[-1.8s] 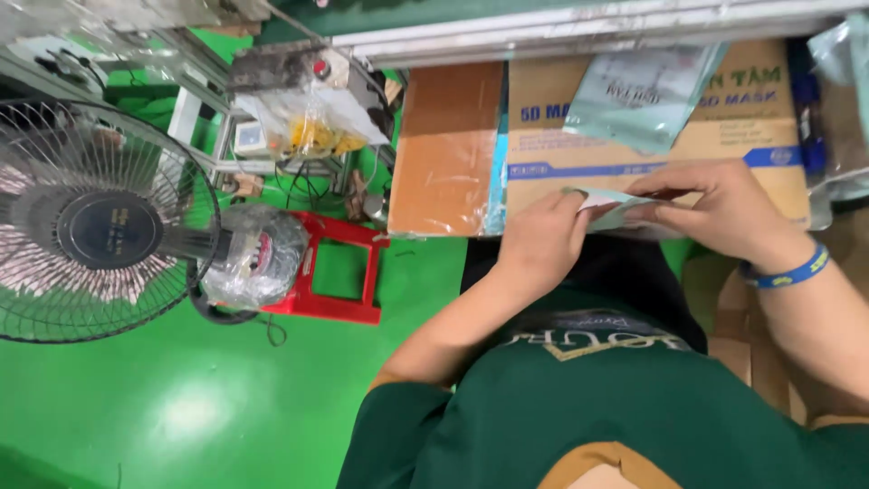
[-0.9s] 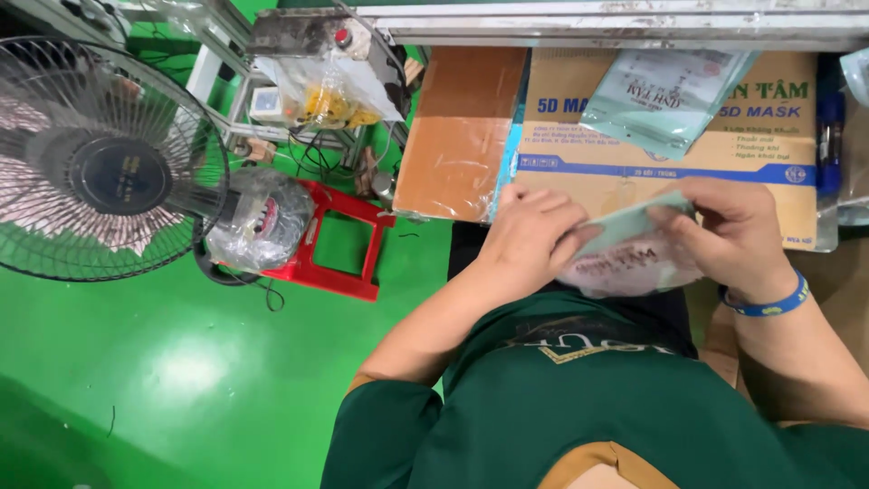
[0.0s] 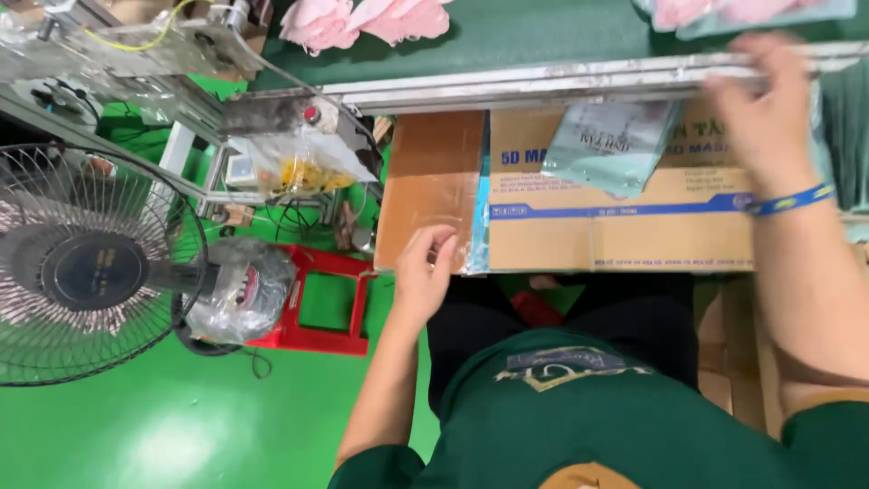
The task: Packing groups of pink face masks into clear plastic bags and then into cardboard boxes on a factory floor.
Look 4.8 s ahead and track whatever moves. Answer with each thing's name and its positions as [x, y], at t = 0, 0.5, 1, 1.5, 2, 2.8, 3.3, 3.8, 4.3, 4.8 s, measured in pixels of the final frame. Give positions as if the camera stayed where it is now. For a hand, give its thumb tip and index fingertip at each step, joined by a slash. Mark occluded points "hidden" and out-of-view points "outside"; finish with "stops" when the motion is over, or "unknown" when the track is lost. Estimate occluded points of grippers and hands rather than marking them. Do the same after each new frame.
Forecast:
bunch of pink face masks: [402, 18] [402, 18] [402, 18] outside [631, 50] [519, 222] [531, 231] [566, 228] [534, 245] [583, 282]
left hand: [451, 235]/[449, 226] [446, 275]/[443, 267] [489, 134]/[489, 100] [503, 8]/outside [609, 196]/[602, 179] [523, 268]/[509, 202] [533, 264]/[526, 209] [541, 264]/[523, 208] [511, 249]/[517, 195] [568, 285]/[577, 267]
right hand: [715, 84]/[736, 56] [600, 208]/[587, 193] [646, 226]/[625, 215] [632, 182]/[614, 178] [613, 137]/[592, 128] [553, 279]/[533, 214] [554, 261]/[548, 224] [542, 255]/[541, 210] [600, 209]/[605, 203] [595, 206]/[596, 201]

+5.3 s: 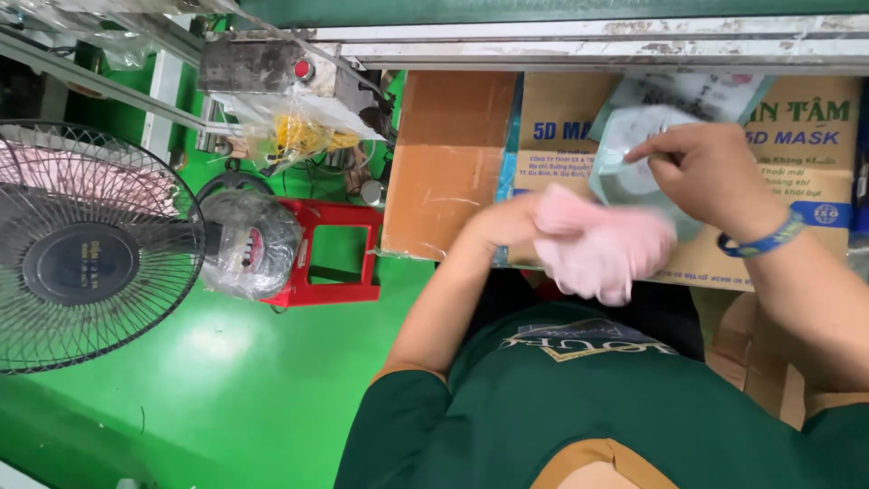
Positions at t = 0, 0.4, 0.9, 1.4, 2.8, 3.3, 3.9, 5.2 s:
bunch of pink face masks: [603, 244] [608, 145] [652, 259] [618, 258] outside outside hidden hidden
green-edged clear plastic bag: [645, 170] [687, 127] [642, 249] [619, 243] outside outside hidden hidden
bunch of pink face masks: hidden hidden hidden hidden outside outside [594, 219] [532, 279]
left hand: [573, 235]/[590, 218] [590, 188]/[595, 169] [630, 252]/[634, 226] [613, 216]/[604, 174] outside [647, 3]/outside [591, 241]/[582, 173] [539, 269]/[549, 238]
right hand: [655, 161]/[633, 152] [601, 191]/[606, 138] [635, 236]/[619, 195] [629, 203]/[630, 198] unknown

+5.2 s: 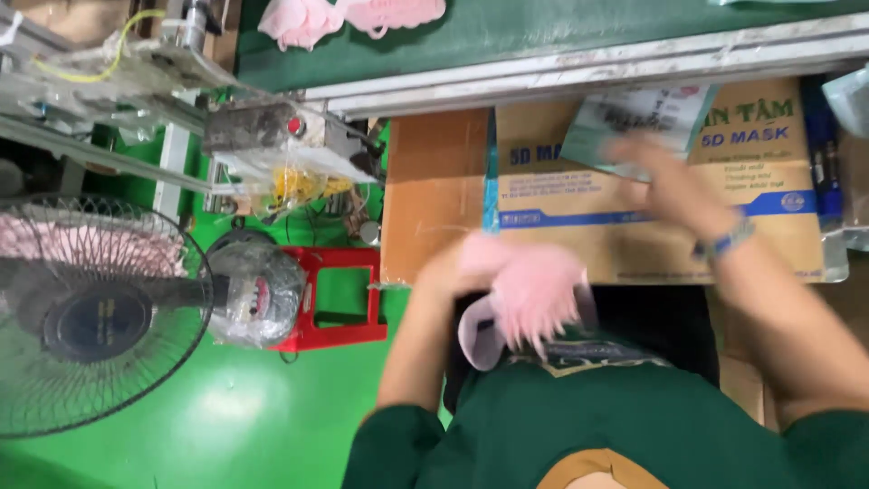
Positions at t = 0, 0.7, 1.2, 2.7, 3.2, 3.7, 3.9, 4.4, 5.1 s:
bunch of pink face masks: [523, 288] [599, 270] [571, 215] [634, 298] [737, 141] outside outside outside hidden
green-edged clear plastic bag: [638, 129] [610, 137] [610, 185] [627, 279] [733, 104] outside outside outside hidden
bunch of pink face masks: [394, 14] [394, 14] [394, 14] [394, 14] [394, 14] outside outside [626, 152] [585, 229]
left hand: [525, 275]/[531, 246] [592, 267]/[602, 237] [555, 234]/[570, 209] [598, 272]/[598, 253] [594, 190]/[581, 151] [407, 2]/outside outside [596, 249]/[585, 175] [569, 255]/[566, 196]
right hand: [608, 207]/[594, 179] [613, 176]/[609, 165] [618, 171]/[606, 161] [642, 256]/[631, 246] unknown

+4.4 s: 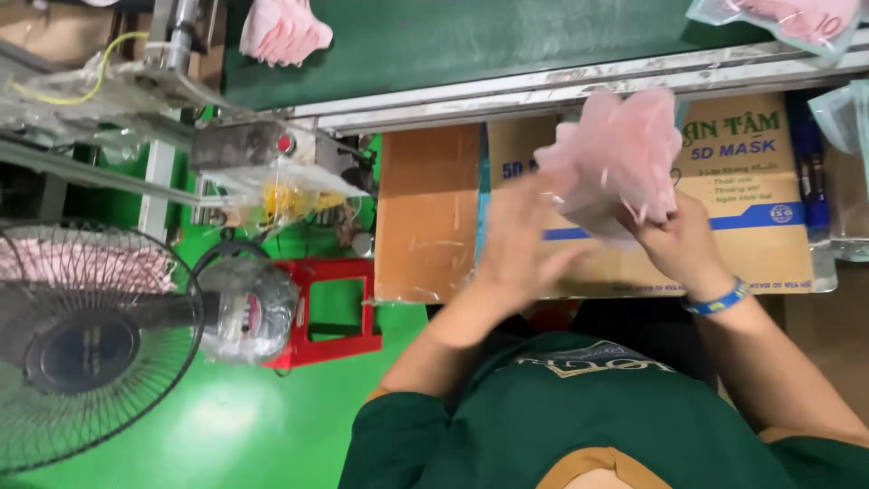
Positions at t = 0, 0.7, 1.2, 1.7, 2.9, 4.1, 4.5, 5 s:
bunch of pink face masks: [615, 160] [574, 236] [588, 260] [591, 239] [542, 254] [551, 202] [602, 190] [656, 248]
green-edged clear plastic bag: [616, 142] [616, 142] [616, 142] [616, 142] [612, 152] [607, 174] [664, 187] [632, 252]
left hand: [587, 257]/[575, 184] [561, 261]/[557, 203] [577, 263]/[572, 217] [559, 289]/[565, 226] [532, 250]/[546, 222] [554, 208]/[553, 192] [583, 205]/[588, 189] [632, 255]/[645, 248]
right hand: [620, 208]/[617, 192] [591, 263]/[591, 198] [596, 253]/[586, 209] [567, 265]/[555, 233] [618, 195]/[617, 180] [564, 224]/[563, 182] [586, 226]/[587, 177] [610, 254]/[594, 224]

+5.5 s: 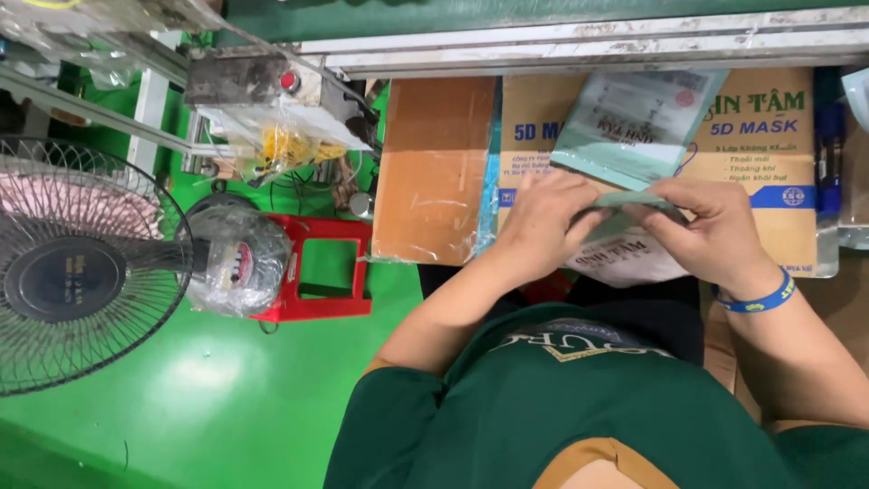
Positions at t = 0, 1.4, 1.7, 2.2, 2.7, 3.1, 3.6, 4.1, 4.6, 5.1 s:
bunch of pink face masks: [627, 258] outside stops
green-edged clear plastic bag: [627, 240] outside stops
bunch of pink face masks: hidden outside [635, 151] [576, 189] [622, 201] [555, 190] [618, 236] [576, 183] [617, 164] [656, 308]
green-edged clear plastic bag: [635, 128] [635, 128] [635, 128] [635, 128] [635, 128] [682, 93] [662, 94] [662, 123] [706, 129] [652, 293]
left hand: [601, 217]/[601, 192] [628, 26]/outside [590, 150]/[572, 80] [567, 234]/[562, 165] [573, 243]/[563, 163] [543, 208]/[547, 170] [606, 232]/[620, 205] [569, 177]/[574, 154] [584, 207]/[599, 177] [596, 312]/[619, 306]
right hand: [649, 215]/[637, 202] [593, 114]/outside [634, 182]/[640, 162] [578, 218]/[586, 181] [598, 229]/[589, 200] [632, 177]/[629, 164] [622, 135]/[614, 121] [599, 169]/[605, 130] [609, 198]/[617, 148] [602, 283]/[590, 259]

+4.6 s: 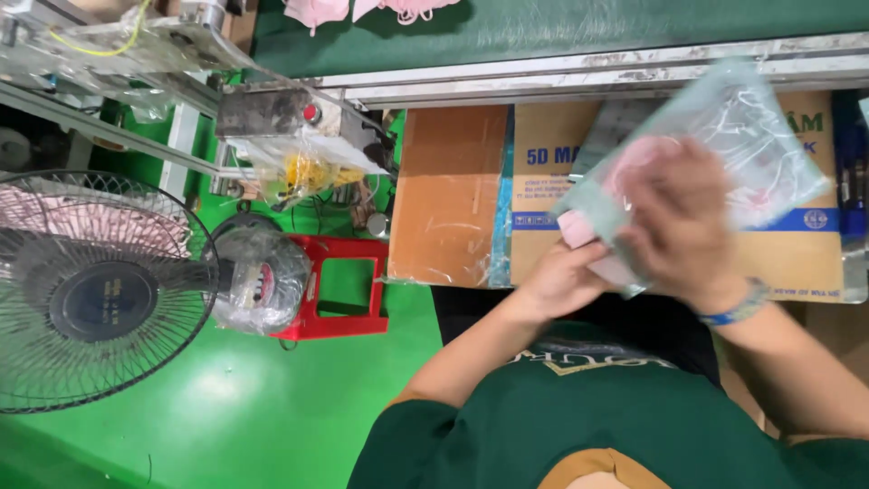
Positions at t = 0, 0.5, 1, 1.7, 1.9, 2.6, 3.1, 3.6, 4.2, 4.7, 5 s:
bunch of pink face masks: [625, 190] [665, 336] [635, 295] outside stops
green-edged clear plastic bag: [699, 170] [658, 323] [631, 281] outside stops
bunch of pink face masks: [405, 8] [405, 8] [405, 8] [405, 8] outside [590, 131] [531, 208] [544, 237] [533, 223] [567, 232] [538, 205]
green-edged clear plastic bag: [664, 134] [664, 134] [664, 134] [664, 134] [664, 134] [664, 134] [664, 134] [664, 134] [665, 118] [634, 112] [648, 132]
left hand: [595, 229]/[609, 199] [609, 335]/[633, 328] [602, 265]/[606, 248] outside [434, 16]/outside [580, 197]/[576, 157] [509, 195]/[521, 186] [544, 231]/[544, 208] [515, 245]/[527, 220] [550, 228]/[562, 173] [510, 207]/[530, 190]
right hand: [617, 223]/[623, 175] [613, 307]/[601, 282] [647, 256]/[641, 238] outside outside/[864, 184] [565, 206]/[601, 128] [560, 238]/[566, 176] [549, 249]/[550, 209] [616, 182]/[605, 181] [584, 151]/[583, 140] [587, 163]/[581, 152]

